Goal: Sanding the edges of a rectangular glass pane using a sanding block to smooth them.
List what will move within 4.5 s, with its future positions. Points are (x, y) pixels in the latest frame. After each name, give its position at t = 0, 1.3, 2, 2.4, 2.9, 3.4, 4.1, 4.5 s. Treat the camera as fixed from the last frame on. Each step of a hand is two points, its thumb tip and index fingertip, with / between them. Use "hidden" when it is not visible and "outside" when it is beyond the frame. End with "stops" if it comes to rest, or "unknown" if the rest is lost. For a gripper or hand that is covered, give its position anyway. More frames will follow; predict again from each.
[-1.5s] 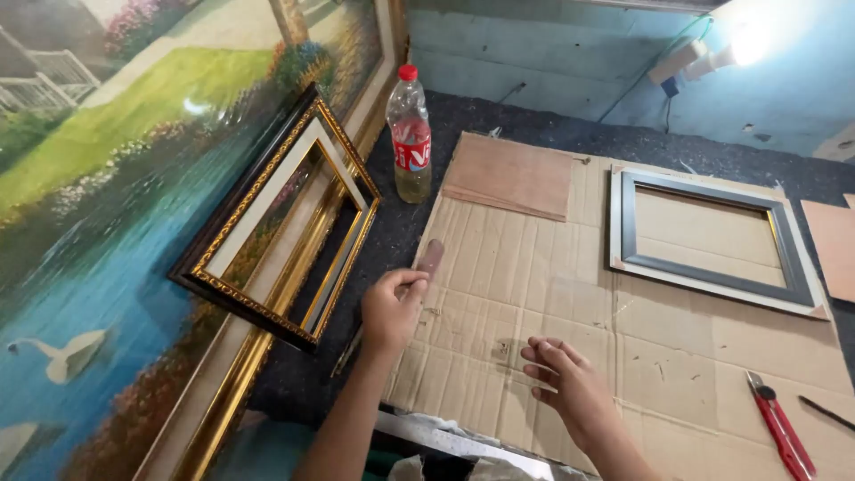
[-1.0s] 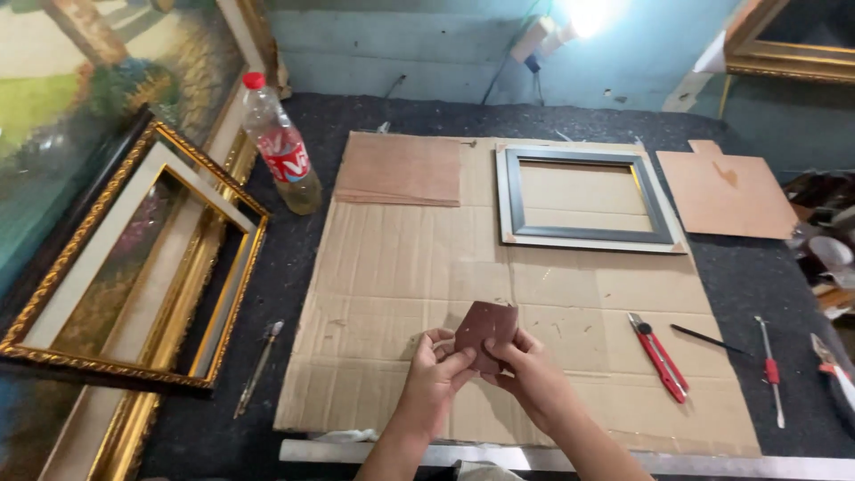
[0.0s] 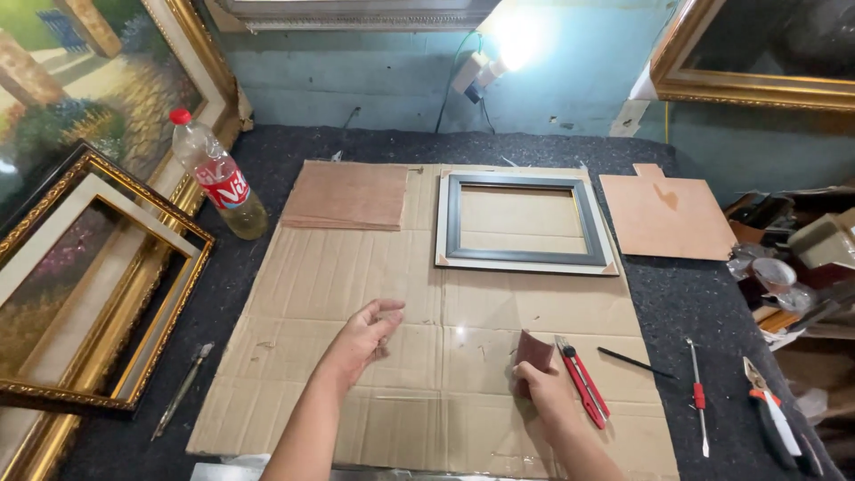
brown folded sandpaper: (533, 354) (484, 272) (444, 277) (493, 258) (484, 260) (434, 280) (510, 265) (531, 332)
clear rectangular glass pane: (430, 341) (430, 327) (435, 326) (433, 327) (433, 324) (433, 321) (431, 334) (425, 310)
left hand: (400, 313)/(403, 308) (422, 294)/(432, 283) (423, 297)/(440, 293) (422, 296)/(433, 280) (426, 292)/(438, 278) (423, 292)/(427, 278) (413, 302)/(424, 287) (375, 287)/(388, 273)
right hand: (516, 376)/(522, 365) (507, 314)/(465, 254) (460, 295)/(430, 254) (487, 273)/(483, 236) (478, 276)/(473, 234) (421, 303)/(413, 252) (516, 290)/(497, 250) (539, 307)/(542, 309)

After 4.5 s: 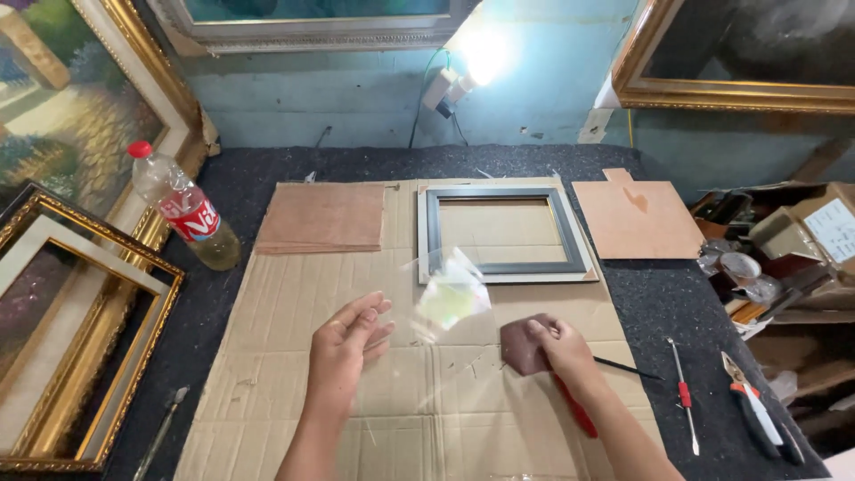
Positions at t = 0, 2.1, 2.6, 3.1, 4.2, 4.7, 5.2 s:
brown folded sandpaper: (524, 345) (531, 320) (531, 320) (531, 320) (528, 336) (494, 346) (535, 321)
clear rectangular glass pane: (425, 334) hidden (450, 274) (409, 293) (385, 316) (382, 323) (409, 319)
stained plywood board with a chipped corner: (636, 219) (656, 183) (492, 259) (440, 319) (459, 346) stops
right hand: (533, 322)/(535, 322) (707, 217)/(703, 230) (551, 290)/(541, 298) (491, 366)/(484, 363) (520, 312)/(525, 319) (495, 319)/(496, 324) (529, 302)/(543, 305)

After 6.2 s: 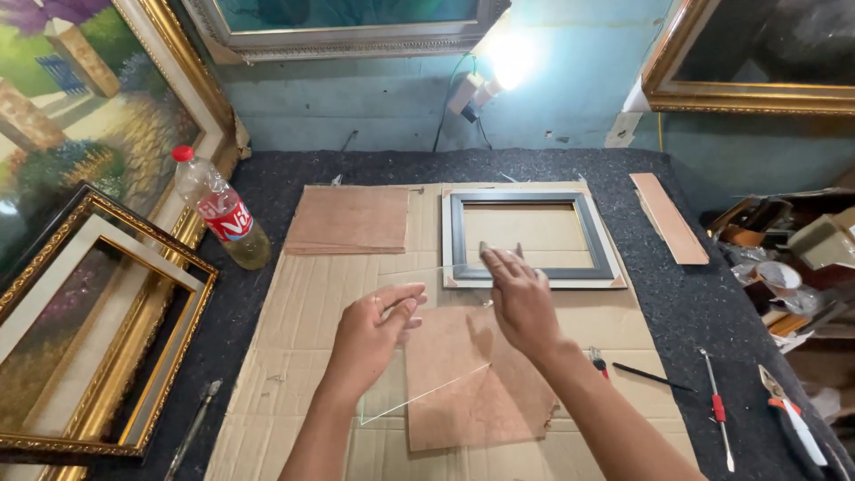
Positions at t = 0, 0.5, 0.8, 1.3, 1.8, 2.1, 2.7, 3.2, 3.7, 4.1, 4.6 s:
brown folded sandpaper: (497, 262) (505, 264) (513, 261) (507, 255) (479, 257) (478, 259) (442, 263) (454, 261) (440, 263) (430, 265) (434, 266)
left hand: (412, 304)/(424, 289) (426, 295)/(435, 281) (423, 295)/(432, 281) (432, 298)/(443, 282) (441, 293)/(447, 284) (448, 293)/(446, 294) (441, 302)/(443, 300) (445, 294)/(441, 298) (441, 301)/(445, 296) (438, 302)/(440, 304) (439, 309)/(440, 310)
right hand: (494, 289)/(479, 253) (495, 290)/(484, 252) (501, 287)/(492, 248) (511, 294)/(513, 241) (475, 296)/(460, 253) (474, 290)/(461, 245) (451, 307)/(423, 259) (466, 299)/(439, 251) (449, 301)/(425, 253) (451, 303)/(419, 257) (454, 297)/(420, 265)

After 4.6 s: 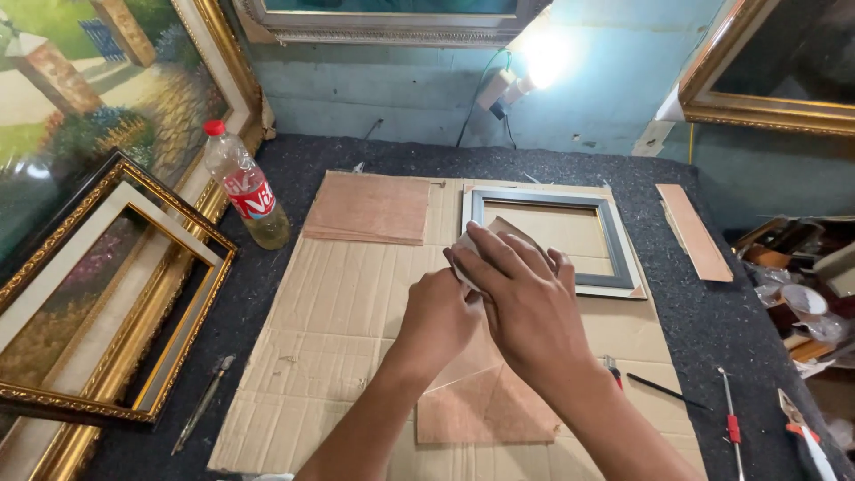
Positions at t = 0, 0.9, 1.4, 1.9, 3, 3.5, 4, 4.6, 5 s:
brown folded sandpaper: (474, 254) (462, 265) (504, 263) (537, 262) (489, 258) (536, 257) (543, 259) (565, 272) (555, 264)
clear rectangular glass pane: (478, 321) (462, 328) (463, 328) (471, 317) (468, 316) (473, 314) (483, 314) (506, 301) (501, 303)
left hand: (469, 298)/(468, 300) (450, 299)/(454, 289) (460, 299)/(464, 284) (463, 287)/(471, 275) (461, 288)/(470, 277) (468, 285)/(474, 273) (485, 282)/(477, 287) (517, 270)/(498, 278) (513, 268)/(495, 286)
right hand: (488, 287)/(455, 252) (472, 305)/(450, 248) (494, 301)/(481, 253) (519, 289)/(520, 247) (491, 285)/(487, 239) (524, 279)/(532, 241) (534, 282)/(537, 240) (555, 293)/(563, 254) (543, 287)/(549, 239)

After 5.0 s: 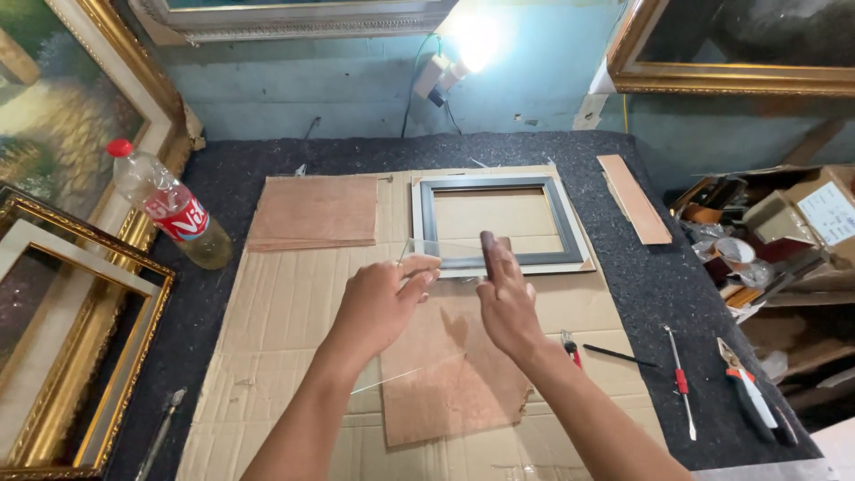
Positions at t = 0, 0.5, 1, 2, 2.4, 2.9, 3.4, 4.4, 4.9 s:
brown folded sandpaper: (490, 254) (495, 252) (479, 255) (426, 255) (398, 259) (398, 259) (395, 259) stops
clear rectangular glass pane: (434, 305) (418, 312) (414, 313) (396, 316) (407, 318) (409, 320) (411, 318) (406, 320) (398, 319)
left hand: (441, 268)/(428, 287) (416, 284)/(406, 302) (402, 281)/(407, 279) (392, 287)/(400, 274) (398, 287)/(411, 274) (401, 289)/(412, 286) (397, 296)/(404, 292) (398, 292)/(406, 289) (388, 293)/(398, 275)
right hand: (480, 279)/(483, 230) (486, 278)/(488, 232) (469, 283)/(469, 234) (431, 285)/(417, 235) (401, 288)/(385, 235) (396, 288)/(389, 241) (393, 287)/(386, 244) (399, 276)/(379, 240) (397, 283)/(386, 251)

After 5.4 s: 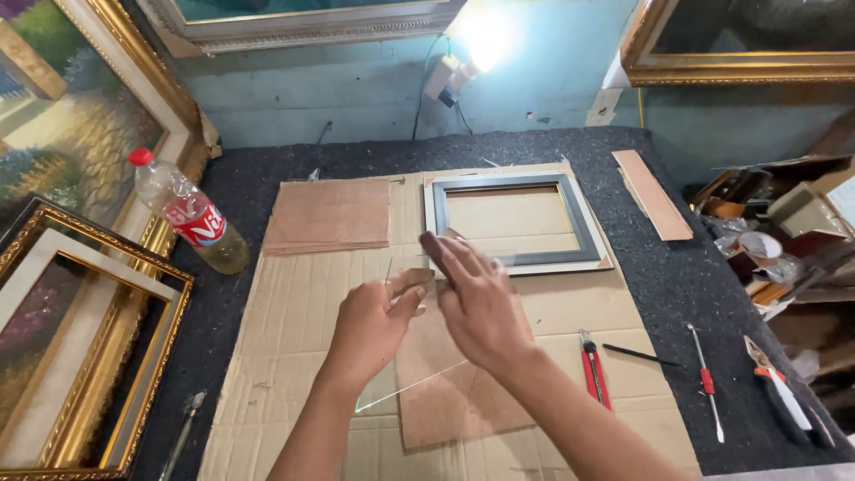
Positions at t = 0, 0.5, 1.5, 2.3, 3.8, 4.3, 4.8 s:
brown folded sandpaper: (437, 254) (481, 250) (525, 247) (511, 247) (466, 250) stops
clear rectangular glass pane: (434, 321) (444, 311) (450, 311) (455, 310) (436, 317) (423, 322) (424, 325)
left hand: (427, 291)/(429, 282) (447, 278)/(439, 283) (456, 274)/(437, 294) (457, 278)/(437, 300) (429, 278)/(427, 278) (408, 293)/(416, 279) (407, 296)/(412, 284)
right hand: (450, 288)/(428, 241) (481, 283)/(473, 234) (505, 258)/(519, 221) (506, 271)/(508, 228) (463, 276)/(450, 231) stops

